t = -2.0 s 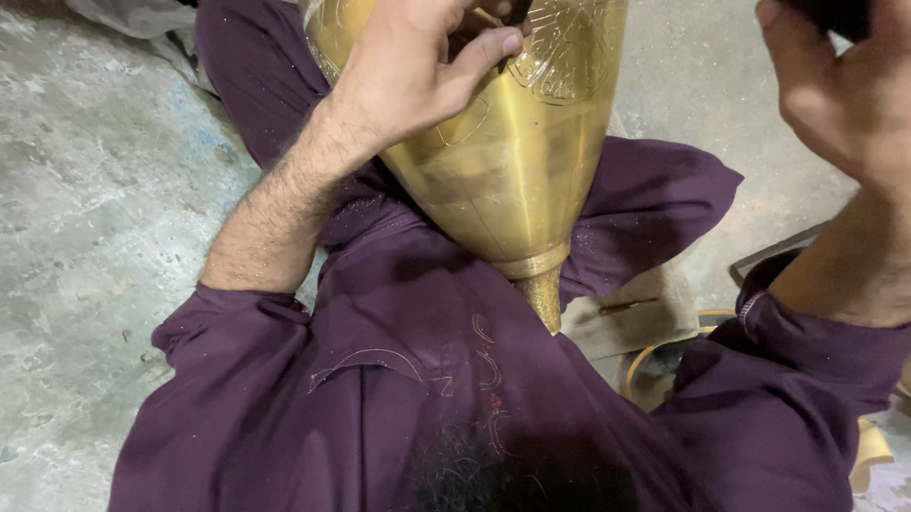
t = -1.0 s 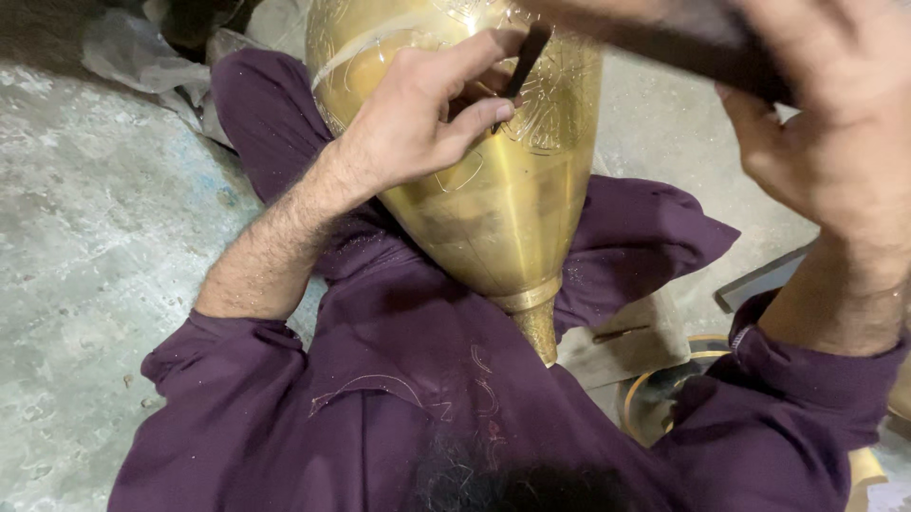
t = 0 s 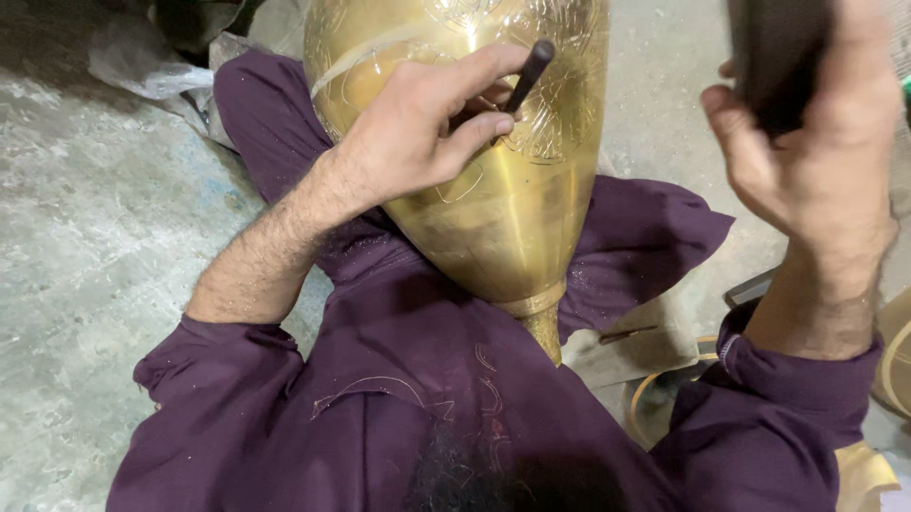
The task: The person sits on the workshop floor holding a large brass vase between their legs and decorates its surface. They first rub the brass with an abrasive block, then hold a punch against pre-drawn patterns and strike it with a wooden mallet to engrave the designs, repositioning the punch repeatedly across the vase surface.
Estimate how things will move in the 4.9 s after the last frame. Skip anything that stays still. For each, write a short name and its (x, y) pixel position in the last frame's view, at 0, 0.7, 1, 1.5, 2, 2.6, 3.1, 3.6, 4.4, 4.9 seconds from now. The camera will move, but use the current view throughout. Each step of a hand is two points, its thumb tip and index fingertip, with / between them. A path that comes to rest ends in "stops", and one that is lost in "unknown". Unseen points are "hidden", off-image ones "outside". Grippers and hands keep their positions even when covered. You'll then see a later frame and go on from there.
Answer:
dark metal engraving punch: (522, 85) (527, 93) (530, 98) (544, 109) (576, 125) (593, 154) (592, 192) (646, 149) (589, 237) (595, 225)
wooden block mallet: (780, 50) (804, 53) (664, 67) (684, 81) (805, 136) (690, 194) (734, 267) (738, 255) (719, 305) (754, 316)
left hand: (510, 126)/(529, 57) (514, 132)/(537, 67) (512, 136)/(538, 74) (521, 140)/(558, 85) (540, 152)/(596, 107) (553, 174)/(617, 147) (547, 202)/(618, 198) (597, 173)/(694, 137) (548, 243)/(633, 249) (547, 232)/(629, 241)
right hand: (764, 102)/(784, 26) (767, 112)/(796, 39) (757, 120)/(767, 45) (741, 134)/(783, 68) (719, 174)/(812, 126) (672, 228)/(752, 202) (644, 251)/(737, 251) (654, 272)/(734, 253) (658, 280)/(710, 275) (653, 265)/(709, 264)

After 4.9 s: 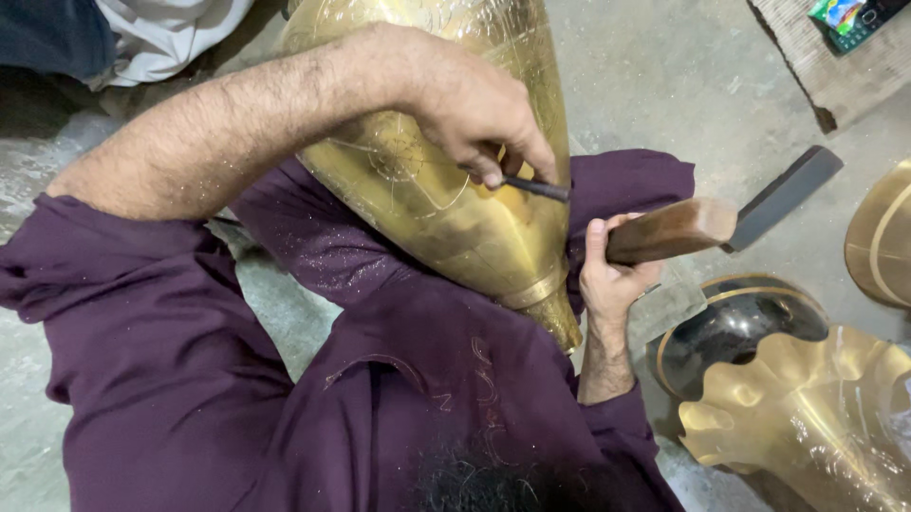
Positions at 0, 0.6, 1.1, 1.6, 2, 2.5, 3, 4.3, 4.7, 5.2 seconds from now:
dark metal engraving punch: (524, 185) outside (513, 82) (505, 114) (497, 110) (493, 104) (492, 92) (486, 88) (482, 92) (478, 72)
wooden block mallet: (669, 232) (686, 179) (623, 157) (702, 140) (691, 165) (691, 157) (760, 134) (716, 117) (702, 128) (684, 98)
large engraved brass vase: (444, 139) (454, 137) (410, 110) stops
left hand: (488, 198)/(554, 192) (449, 27)/(465, 21) (474, 104)/(542, 96) (455, 126)/(527, 134) (452, 122)/(521, 130) (448, 115)/(519, 120) (447, 106)/(517, 102) (444, 101)/(512, 99) (442, 102)/(508, 106) (440, 88)/(505, 82)
right hand: (585, 212)/(627, 200) (615, 198)/(638, 187) (613, 194)/(644, 180) (621, 168)/(645, 170) (607, 152)/(633, 148) (609, 143)/(638, 139) (614, 135)/(638, 132) (613, 124)/(641, 103) (601, 120)/(624, 117) (607, 110)/(636, 87)

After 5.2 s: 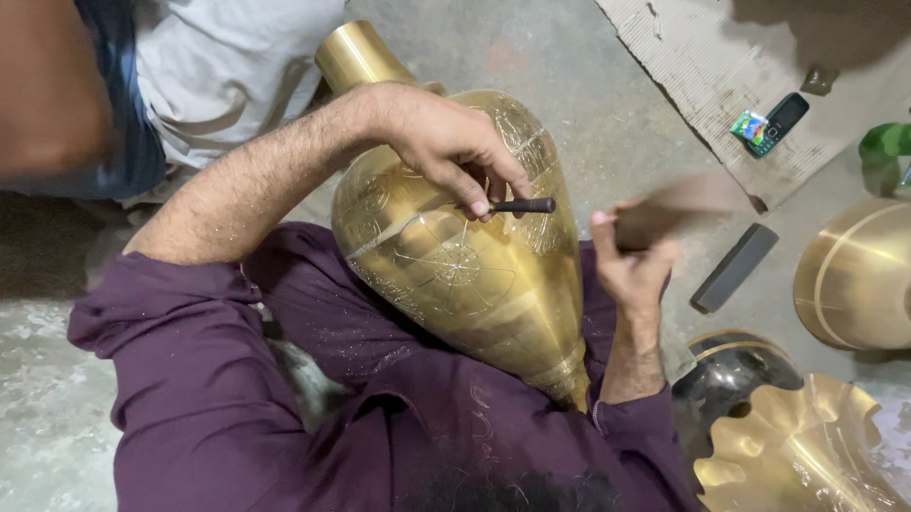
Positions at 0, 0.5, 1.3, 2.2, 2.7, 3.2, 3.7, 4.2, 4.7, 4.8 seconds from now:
dark metal engraving punch: (511, 206) (511, 199) (504, 198) (506, 193) (504, 192) (505, 188) (505, 182) (504, 176) (497, 151) (494, 148)
wooden block mallet: (666, 213) (630, 219) (621, 191) (679, 184) (721, 169) (721, 151) (728, 135) (710, 118) (697, 80) (670, 64)
left hand: (481, 220)/(532, 211) (481, 212)/(528, 205) (479, 212)/(525, 200) (475, 212)/(523, 193) (475, 211)/(526, 189) (475, 213)/(524, 189) (474, 207)/(520, 175) (477, 204)/(520, 165) (480, 190)/(504, 138) (478, 184)/(496, 132)
right hand: (603, 221)/(626, 206) (614, 209)/(633, 201) (616, 211)/(638, 196) (624, 203)/(647, 192) (630, 200)/(651, 187) (627, 196)/(650, 181) (632, 185)/(652, 169) (651, 179)/(677, 157) (679, 131)/(703, 110) (677, 114)/(704, 91)

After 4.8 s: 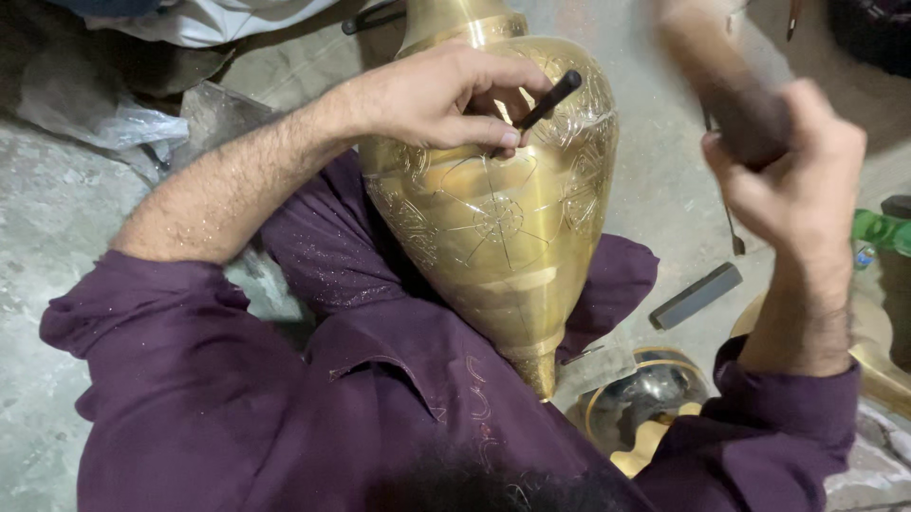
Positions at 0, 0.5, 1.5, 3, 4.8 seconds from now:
dark metal engraving punch: (544, 105) (535, 92) (514, 73) (503, 83) (486, 99)
wooden block mallet: (729, 82) (794, 25) (628, 6) outside hidden
left hand: (515, 137)/(551, 89) (517, 129)/(546, 76) (507, 116)/(518, 73) (502, 120)/(504, 77) (486, 133)/(484, 85)
right hand: (715, 133)/(748, 120) (718, 74)/(755, 35) (690, 59)/outside (672, 25)/outside unknown

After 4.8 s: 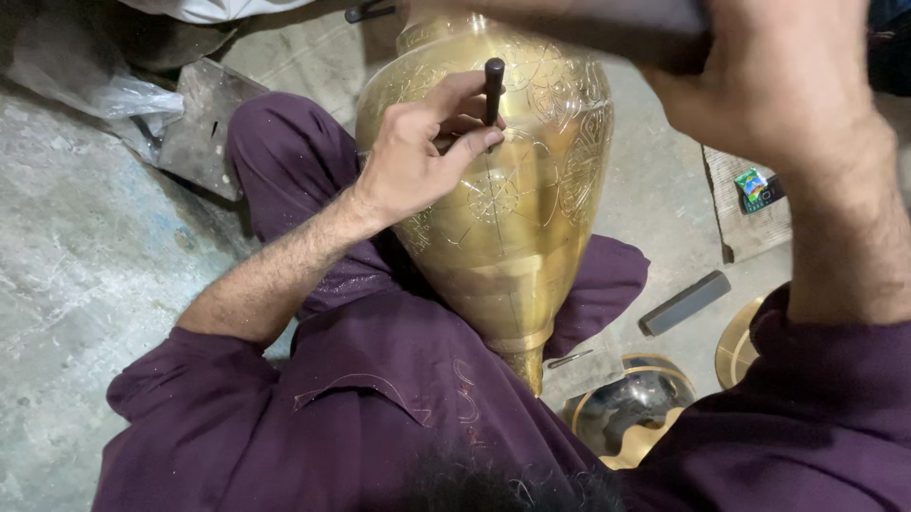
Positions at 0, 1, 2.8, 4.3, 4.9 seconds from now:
dark metal engraving punch: (492, 100) (492, 103) (475, 120) (483, 86) (483, 99)
wooden block mallet: hidden (691, 21) hidden (606, 75) (477, 51)
left hand: (490, 134)/(492, 85) (492, 134)/(494, 88) (473, 149)/(477, 102) (497, 113)/(480, 69) (495, 114)/(477, 81)

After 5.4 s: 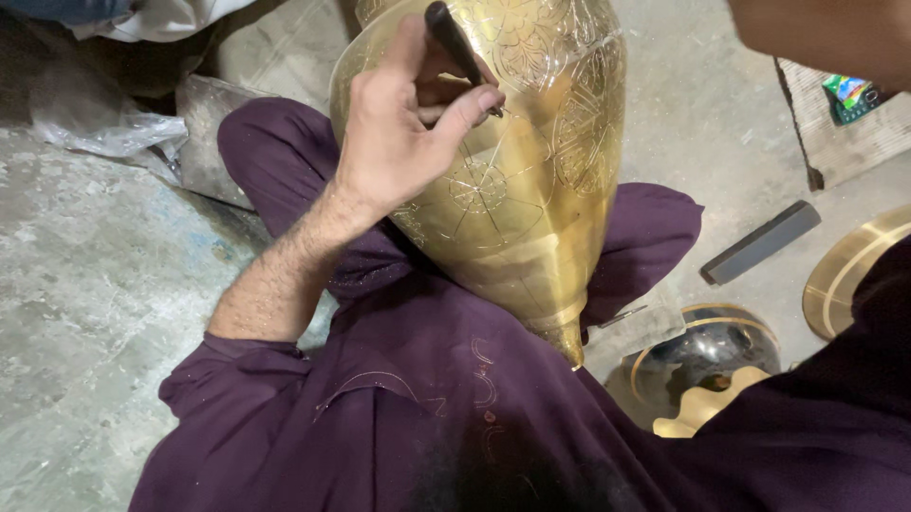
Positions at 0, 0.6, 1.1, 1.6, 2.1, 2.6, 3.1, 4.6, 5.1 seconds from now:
dark metal engraving punch: (463, 54) (527, 47) (537, 45) (541, 60) (535, 76) (539, 77) (535, 78) (525, 99) (519, 107)
wooden block mallet: (558, 22) (694, 11) (783, 10) (695, 6) (789, 16) (789, 21) (680, 40) (789, 32) (809, 32)
left hand: (489, 88)/(457, 41) (519, 94)/(528, 16) (520, 95)/(546, 15) (522, 111)/(560, 36) (514, 117)/(561, 47) (520, 113)/(567, 37) (514, 120)/(555, 53) (510, 135)/(551, 74) (506, 142)/(545, 80)

